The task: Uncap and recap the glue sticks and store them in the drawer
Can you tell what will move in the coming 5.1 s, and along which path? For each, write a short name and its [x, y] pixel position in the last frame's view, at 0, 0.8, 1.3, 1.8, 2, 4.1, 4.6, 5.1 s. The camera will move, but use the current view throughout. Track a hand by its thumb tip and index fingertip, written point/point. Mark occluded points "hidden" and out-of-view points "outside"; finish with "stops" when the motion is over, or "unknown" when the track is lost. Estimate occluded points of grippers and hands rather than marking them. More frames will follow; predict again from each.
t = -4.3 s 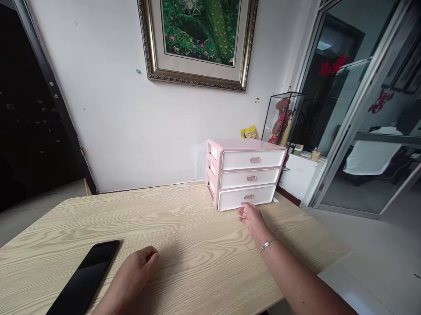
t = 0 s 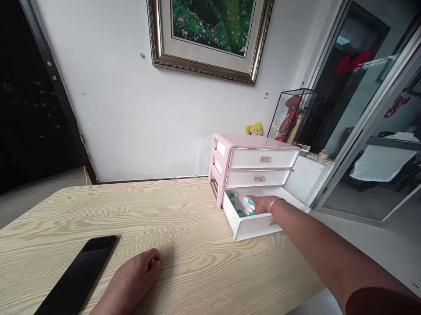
green and white glue stick: hidden [251, 198] [246, 199] [168, 269] [167, 262] [164, 262] stops
green and white glue stick: hidden [254, 204] [250, 211] [169, 281] [169, 275] [174, 264] stops
green and white glue stick: hidden hidden hidden hidden hidden hidden [244, 192] [223, 195]
left hand: [157, 261]/[158, 268] [158, 259]/[159, 266] [158, 257]/[160, 261] [167, 256]/[168, 247] [173, 266]/[172, 251] [172, 272]/[172, 259] [171, 270]/[171, 255] [172, 270]/[172, 254]
right hand: [259, 228]/[248, 196] [258, 213]/[251, 200] [251, 227]/[237, 205] [173, 289]/[165, 275] [173, 275]/[166, 256] [239, 210]/[237, 206] [249, 195]/[250, 193] [223, 203]/[222, 197]

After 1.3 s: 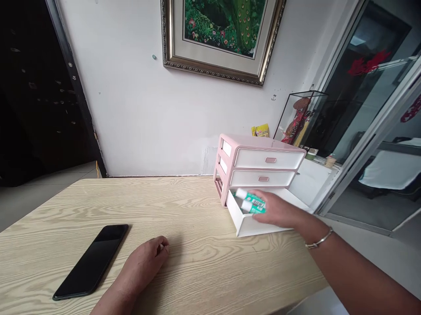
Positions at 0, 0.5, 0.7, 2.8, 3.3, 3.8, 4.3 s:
green and white glue stick: [250, 197] [174, 258] [174, 251] [171, 252] [172, 251] [172, 249] [169, 254]
green and white glue stick: [253, 208] [175, 268] [175, 263] [180, 254] [181, 252] [180, 252] [178, 256]
green and white glue stick: hidden hidden hidden hidden [247, 191] [228, 192] [192, 218]
green and white glue stick: hidden hidden hidden hidden hidden [227, 222] [187, 240]
left hand: [165, 246]/[167, 250] [175, 245]/[175, 238] [180, 255]/[178, 242] [178, 260]/[178, 249] [177, 258]/[177, 246] [178, 258]/[178, 245] [174, 265]/[179, 243]
right hand: [253, 223]/[241, 203] [178, 275]/[171, 262] [179, 264]/[172, 246] [242, 208]/[240, 204] [253, 194]/[254, 193] [228, 199]/[226, 194] [193, 223]/[191, 221]

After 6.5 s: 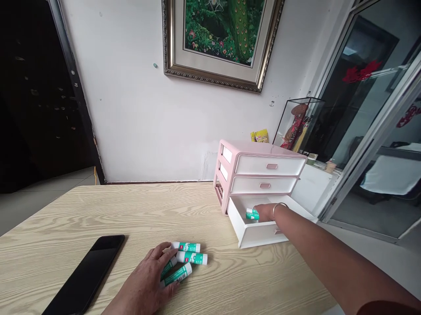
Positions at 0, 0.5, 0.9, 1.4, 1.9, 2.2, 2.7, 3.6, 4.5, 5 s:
green and white glue stick: [186, 247] [186, 247] [186, 247] [186, 247] [186, 247] [186, 247] [188, 232] [191, 243] stops
green and white glue stick: [192, 258] [192, 258] [192, 258] [192, 258] [192, 258] [192, 258] [191, 244] [192, 252] stops
green and white glue stick: hidden [259, 200] [263, 194] [199, 280] [195, 284] [193, 287] [196, 280] stops
green and white glue stick: hidden [256, 204] [260, 203] [198, 300] [191, 303] [186, 305] [187, 300] [179, 298] stops
left hand: [173, 280]/[181, 250] [174, 278]/[182, 251] [176, 280]/[182, 249] [172, 276]/[181, 249] [184, 282]/[183, 247] [186, 295]/[186, 245] [189, 310]/[191, 248] [183, 289]/[182, 244] [181, 289]/[183, 247] [181, 291]/[184, 249]

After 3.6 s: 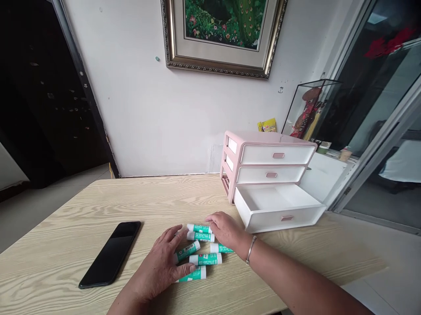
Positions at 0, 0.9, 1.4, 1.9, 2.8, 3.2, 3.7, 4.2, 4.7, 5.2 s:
white drawer with pink handle: [281, 210] [281, 210] [281, 210] [281, 210] [279, 212] [273, 205] [266, 196] stops
left hand: [194, 266]/[191, 229] [192, 267]/[193, 232] [192, 268]/[193, 234] [192, 268]/[193, 234] [188, 254]/[187, 232] [188, 253]/[187, 233] [186, 252]/[186, 231] [182, 239]/[182, 227] [160, 232]/[162, 236] [160, 247]/[162, 253]

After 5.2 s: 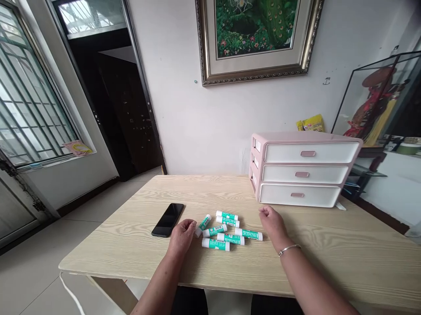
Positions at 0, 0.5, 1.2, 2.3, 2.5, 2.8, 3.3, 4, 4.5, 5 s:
green and white glue stick: [203, 225] [205, 222] [209, 208] [220, 208] [215, 208] [222, 213] [227, 221] [194, 208] [190, 215] [187, 216]
white glue stick cap: [208, 217] [209, 216] [209, 202] [213, 208] [212, 206] [227, 212] [238, 208] [252, 203] [252, 209] [252, 215]
left hand: [196, 220]/[198, 226] [202, 219]/[200, 223] [212, 207]/[210, 207] [223, 213]/[224, 207] [221, 212]/[223, 210] [226, 220]/[225, 212] [234, 230]/[234, 225] [199, 208]/[194, 214] [190, 216]/[187, 219] [194, 213]/[192, 211]
right hand: [262, 213]/[259, 211] [257, 215]/[254, 214] [244, 201]/[243, 201] [232, 208]/[227, 210] [232, 208]/[229, 209] [231, 210]/[227, 209] [232, 213]/[227, 215] [251, 201]/[251, 202] [252, 212]/[253, 214] [251, 217]/[251, 216]

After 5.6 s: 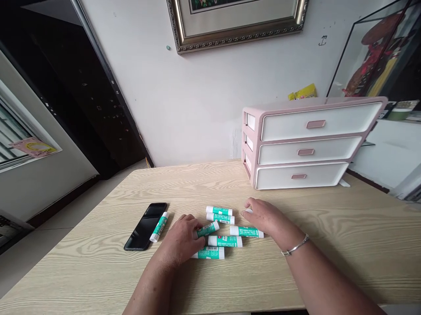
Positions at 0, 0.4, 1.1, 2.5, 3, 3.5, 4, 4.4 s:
green and white glue stick: [207, 229] [205, 223] [191, 214] [206, 247] [196, 224] [226, 223] [230, 231] [210, 245]
green and white glue stick: [220, 218] [220, 218] [219, 219] [221, 228] stops
white glue stick cap: [216, 225] [213, 217] [203, 213] [215, 236] [210, 219] [229, 210] [245, 202] [256, 197]
left hand: [201, 237]/[204, 236] [206, 228]/[204, 228] [200, 210]/[194, 210] [208, 244]/[209, 237] [191, 218]/[200, 214] [228, 229]/[232, 216] [236, 235]/[240, 238] [209, 240]/[211, 246]
right hand: [245, 211]/[246, 208] [242, 199]/[242, 199] [225, 211]/[221, 201] [224, 220]/[227, 224] [225, 210]/[221, 210] [230, 205]/[226, 210] [231, 215]/[221, 218] [256, 190]/[248, 190]

